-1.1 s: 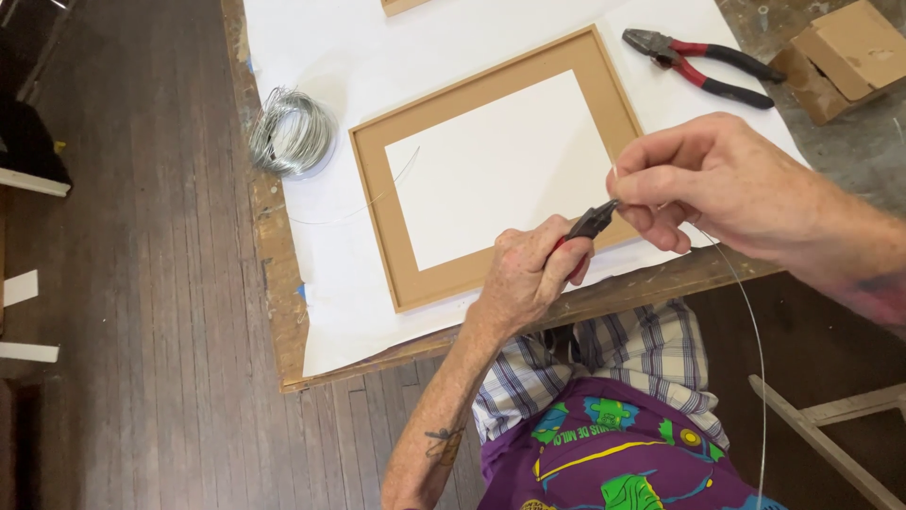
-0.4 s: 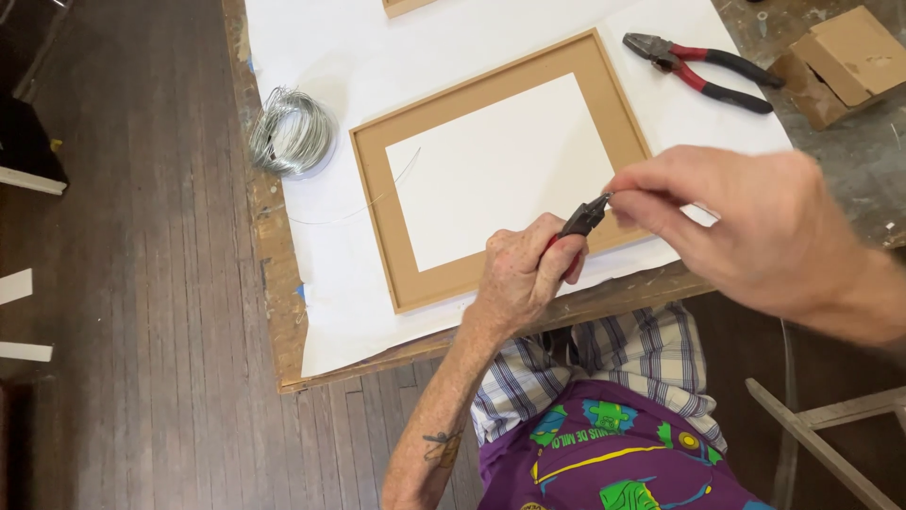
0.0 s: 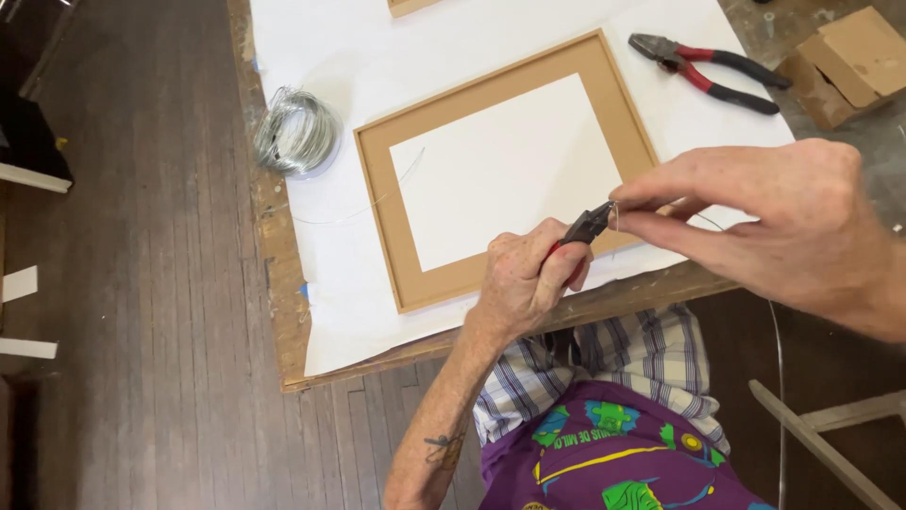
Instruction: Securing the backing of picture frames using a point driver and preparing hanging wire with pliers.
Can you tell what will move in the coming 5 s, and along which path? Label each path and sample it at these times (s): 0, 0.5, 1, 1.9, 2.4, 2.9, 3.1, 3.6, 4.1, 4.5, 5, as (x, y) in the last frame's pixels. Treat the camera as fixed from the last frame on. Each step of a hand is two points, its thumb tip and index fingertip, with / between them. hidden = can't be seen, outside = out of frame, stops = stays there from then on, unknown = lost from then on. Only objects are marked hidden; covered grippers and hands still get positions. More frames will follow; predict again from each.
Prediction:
small red-handled round-nose pliers: (582, 229) (583, 231) (575, 221) (578, 216) (583, 216) (579, 211) (578, 212) (572, 210) (594, 209) (600, 219) (613, 235)
cut length of thin silver wire: (772, 309) (747, 301) (778, 318) (765, 290) (755, 297) (738, 297) (741, 269) (760, 296) (793, 182) (783, 221) (774, 258)
left hand: (572, 243)/(576, 267) (574, 240)/(574, 266) (568, 234)/(571, 258) (572, 233)/(575, 260) (574, 228)/(574, 255) (572, 226)/(577, 254) (574, 228)/(576, 256) (566, 224)/(570, 248) (576, 235)/(621, 229) (524, 176)/(551, 186) (520, 220)/(529, 204)
right hand: (617, 231)/(615, 202) (622, 194)/(623, 216) (620, 196)/(617, 177) (619, 182)/(625, 208) (624, 197)/(617, 200) (612, 188)/(615, 174) (614, 176)/(619, 206) (606, 194)/(605, 186) (602, 241)/(562, 191) (611, 229)/(583, 239) (591, 289)/(599, 252)

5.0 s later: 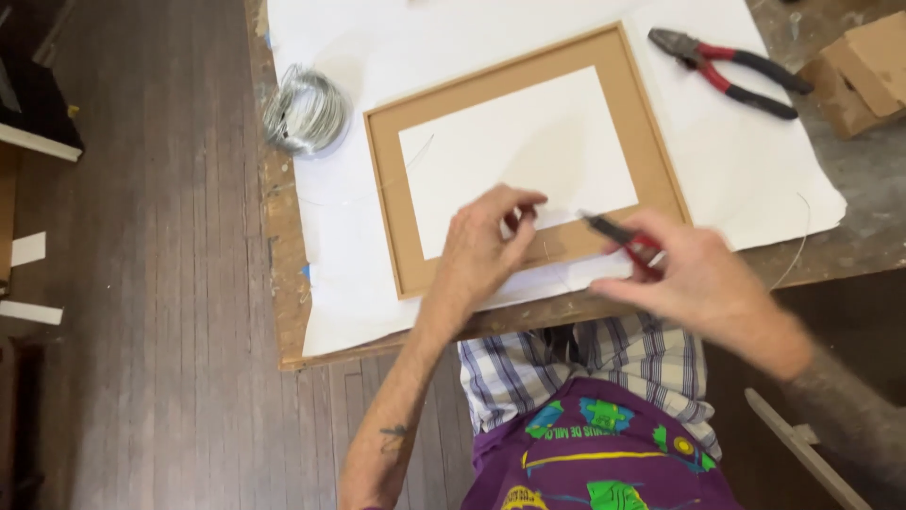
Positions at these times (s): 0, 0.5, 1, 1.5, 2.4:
small red-handled round-nose pliers: (623, 238) (606, 256) (679, 256) (639, 255) (616, 255)
cut length of thin silver wire: (786, 272) (730, 262) (630, 243) (606, 203) (569, 165)
left hand: (530, 216)/(540, 201) (564, 264)/(567, 240) (590, 269)/(597, 252) (594, 256)/(590, 244) (589, 261)/(570, 212)
right hand: (596, 291)/(607, 253) (589, 286)/(595, 258) (641, 290)/(634, 253) (619, 279)/(625, 254) (606, 265)/(616, 247)

